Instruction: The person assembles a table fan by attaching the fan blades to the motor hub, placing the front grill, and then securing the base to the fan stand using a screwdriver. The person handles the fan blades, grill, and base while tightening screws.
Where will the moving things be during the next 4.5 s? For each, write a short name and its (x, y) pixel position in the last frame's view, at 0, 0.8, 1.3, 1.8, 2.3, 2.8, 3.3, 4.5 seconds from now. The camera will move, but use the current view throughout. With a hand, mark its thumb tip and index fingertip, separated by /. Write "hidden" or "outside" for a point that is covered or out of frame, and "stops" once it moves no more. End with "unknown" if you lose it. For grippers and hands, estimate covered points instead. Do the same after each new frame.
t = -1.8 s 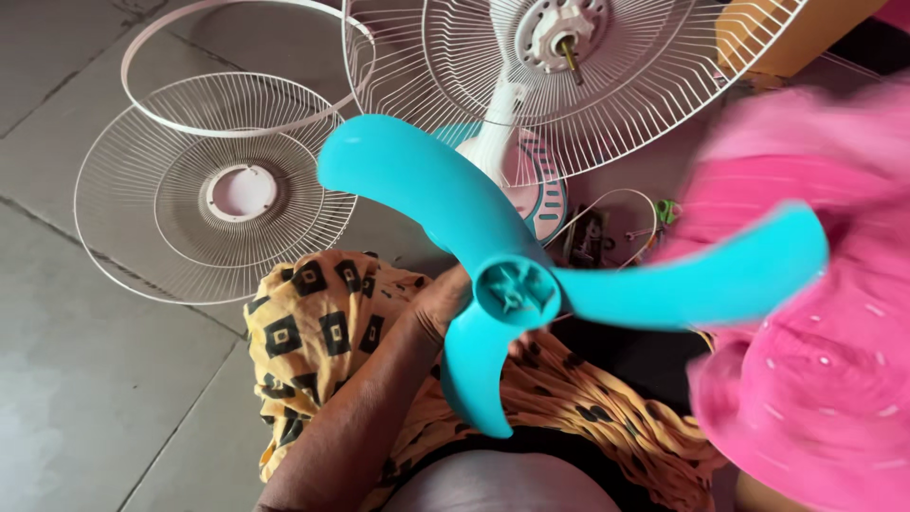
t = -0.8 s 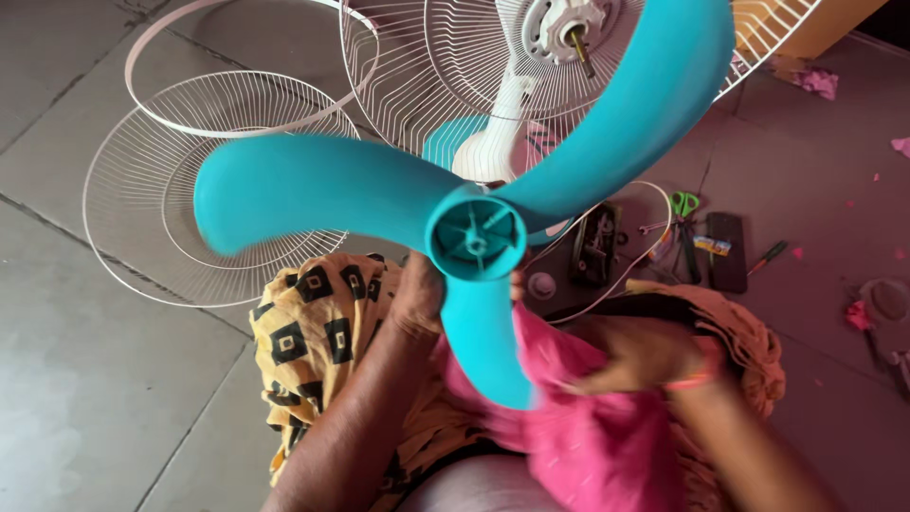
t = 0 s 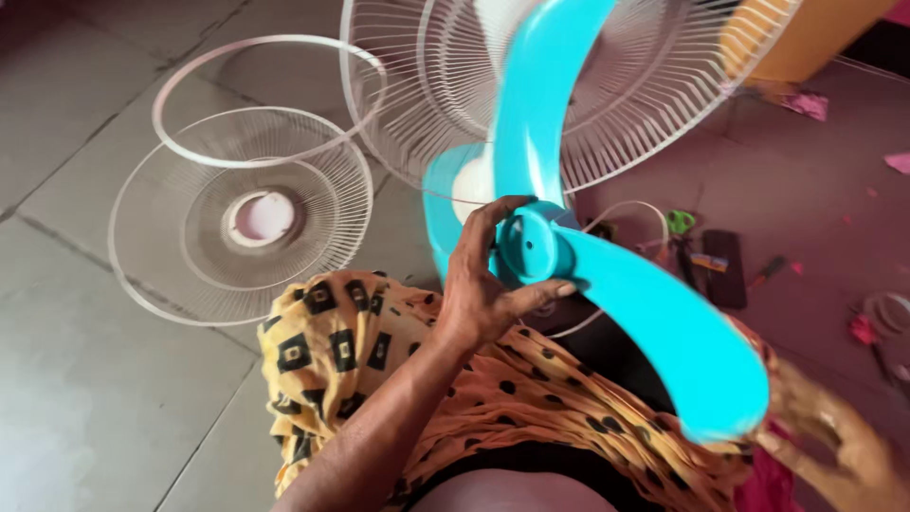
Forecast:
turquoise three-blade fan propeller: (535, 245) (561, 257) (520, 211) (517, 222) (513, 212) (512, 212) (530, 225) (626, 244)
left hand: (565, 294)/(517, 202) (540, 266)/(546, 240) (499, 225)/(493, 258) (490, 236)/(490, 259) (485, 228)/(482, 248) (492, 227)/(483, 244) (505, 254)/(510, 241) (560, 284)/(577, 232)
right hand: (773, 435)/(779, 375) (752, 213)/(752, 220) (661, 211)/(665, 210) (581, 200)/(593, 187) (555, 88)/(568, 74) (539, 92)/(554, 58) (554, 148)/(577, 124) (635, 289)/(646, 204)

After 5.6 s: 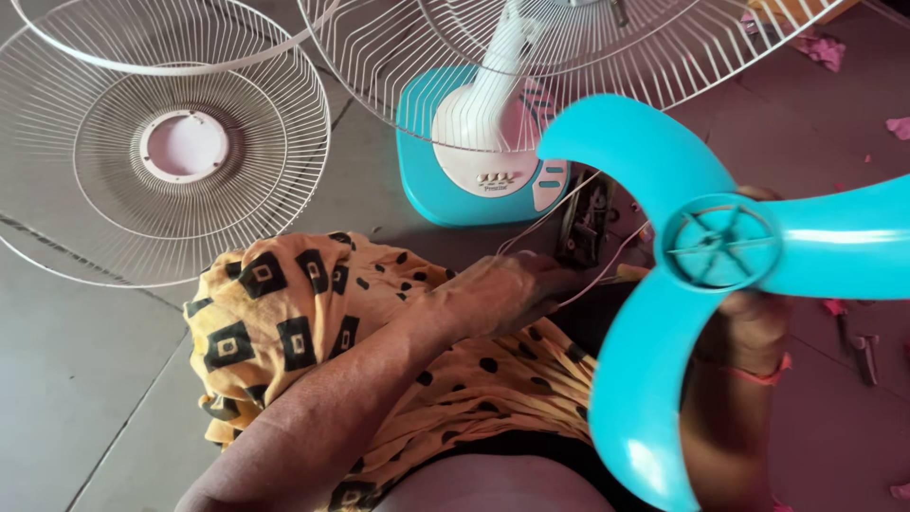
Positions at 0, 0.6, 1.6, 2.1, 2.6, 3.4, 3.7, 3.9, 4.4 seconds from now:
turquoise three-blade fan propeller: (721, 243) (796, 228) (771, 216) (776, 225) (786, 205) outside (884, 445) (809, 448) (796, 430)
left hand: (554, 307)/(586, 277) (504, 269)/(488, 196) (519, 237)/(506, 173) (557, 210)/(554, 176) (520, 128)/(524, 103) (339, 5)/(338, 10) (327, 10)/(318, 2) (312, 21)/(276, 1) (340, 36)/outside
right hand: (781, 214)/(735, 199) (766, 246)/(753, 229) (760, 242)/(741, 226) (809, 265)/(753, 237) (729, 249)/(741, 206) outside (848, 428)/(866, 450) (789, 436)/(827, 464) (748, 290)/(797, 271)

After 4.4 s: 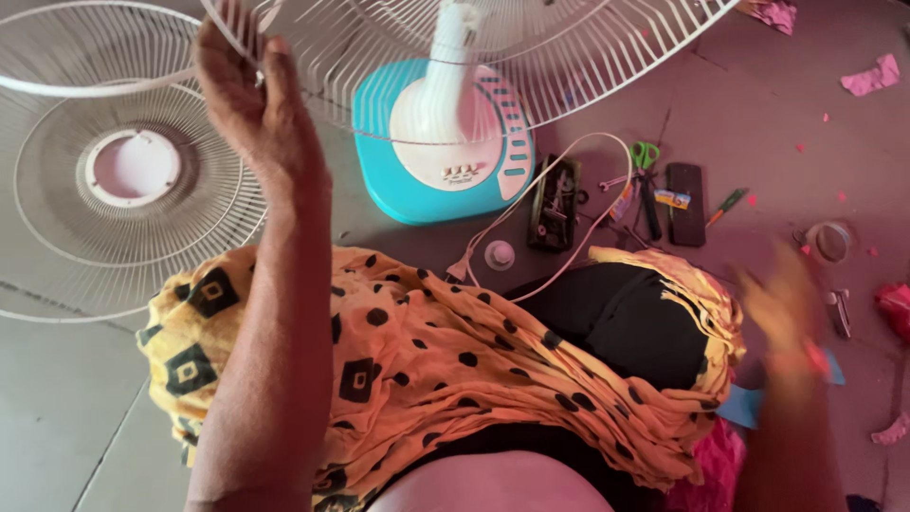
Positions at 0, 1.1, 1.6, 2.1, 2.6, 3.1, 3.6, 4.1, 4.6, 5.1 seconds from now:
white table fan with turquoise base: (452, 57) (471, 55) (446, 79) (444, 75) (447, 101) (447, 89) (425, 76) (368, 57) (333, 67) (294, 87)
black tray of small parts: (555, 203) (568, 211) (591, 228) stops
left hand: (276, 46)/(231, 12) (295, 45)/(256, 5) unknown
right hand: (728, 258)/(776, 235) (531, 175)/(540, 148) (503, 179)/(538, 165) (482, 183)/(497, 174) (492, 157)/(510, 143) (522, 138)/(532, 124) (563, 115)/(579, 98) (520, 102)/(529, 85) (446, 156)/(454, 145) (328, 259)/(327, 200)

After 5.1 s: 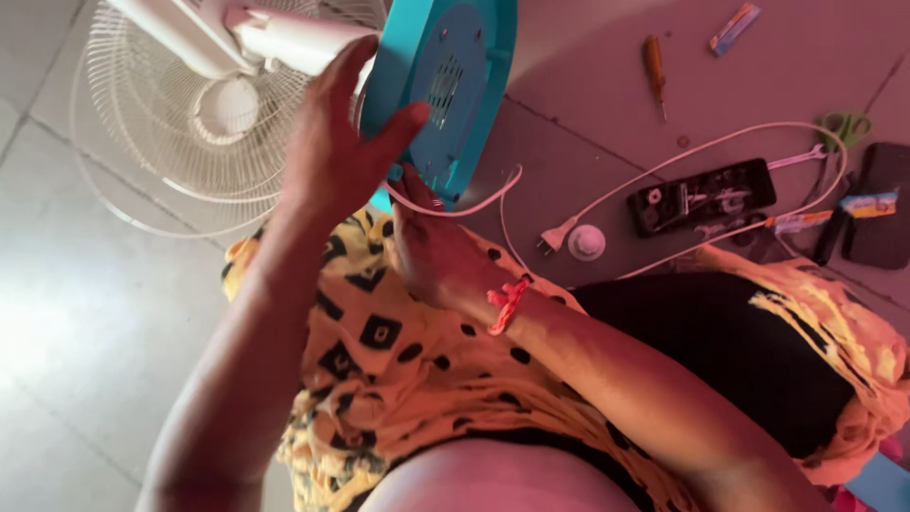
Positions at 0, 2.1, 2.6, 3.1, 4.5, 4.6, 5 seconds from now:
white table fan with turquoise base: (320, 50) (361, 128) (361, 128) (360, 128) (445, 79) (453, 72) (396, 106)
left hand: (410, 127)/(365, 53) (241, 109)/(221, 99) unknown
right hand: (396, 231)/(394, 166) (397, 261)/(368, 233) (443, 264)/(429, 236) unknown

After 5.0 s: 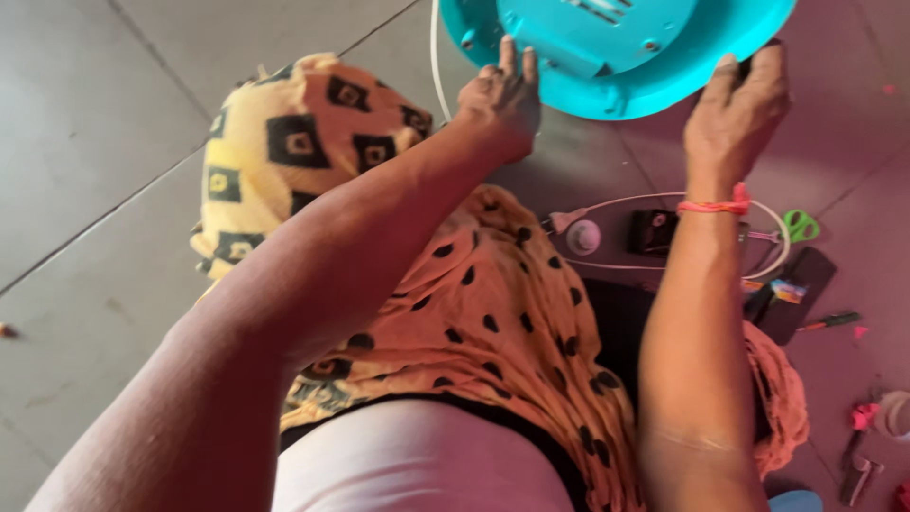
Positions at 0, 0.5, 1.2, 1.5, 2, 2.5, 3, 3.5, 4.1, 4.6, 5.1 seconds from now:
white table fan with turquoise base: (611, 31) outside outside outside outside stops
small orange screwdriver: (704, 121) (704, 121) (704, 121) (704, 121) (704, 121) (704, 121) (704, 121) (704, 121) (704, 121) (695, 146) (592, 165)
left hand: (513, 137)/(525, 50) (509, 144)/(526, 81) (505, 174)/(525, 76) (502, 163)/(512, 63) (499, 107)/outside (511, 107)/(562, 1) (520, 126)/(517, 47) (479, 112)/(474, 103) (506, 228)/(528, 198) (554, 183)/(584, 143) (562, 188)/(562, 178)
right hand: (731, 66)/(742, 51) (725, 48)/(735, 50) (693, 75)/(702, 69) (621, 124)/(636, 124) (570, 123)/(602, 19) (573, 109)/(618, 0) (571, 93)/outside (716, 166)/(726, 167) (674, 168)/(700, 143) (725, 152)/(723, 145) (628, 147)/(626, 146)

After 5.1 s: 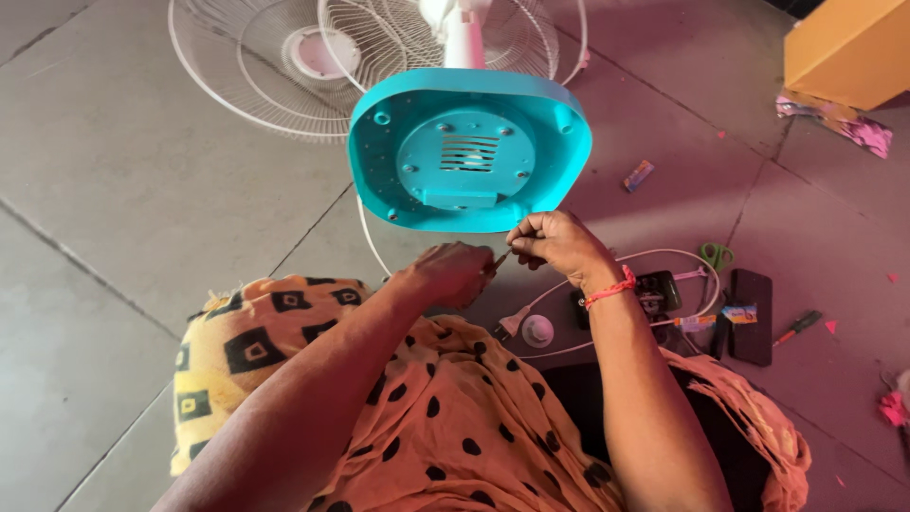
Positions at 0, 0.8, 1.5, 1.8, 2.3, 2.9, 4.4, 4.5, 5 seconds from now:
small orange screwdriver: (498, 262) (587, 239) stops
red-handled screwdriver: hidden hidden hidden hidden hidden (842, 441) (489, 234) (488, 235) (497, 234)
left hand: (479, 287)/(478, 279) (470, 315)/(481, 284) (534, 388)/(553, 367) (558, 339)/(564, 322) (519, 371)/(501, 363) (514, 318)/(517, 299) (480, 150)/(491, 150) stops
right hand: (517, 241)/(515, 240) (650, 206)/(662, 195) (739, 461)/(754, 451) (721, 485)/(733, 461) (690, 407)/(696, 388) (801, 439)/(794, 423) (494, 262)/(471, 253) (496, 261)/(472, 252) (506, 259)/(481, 251)

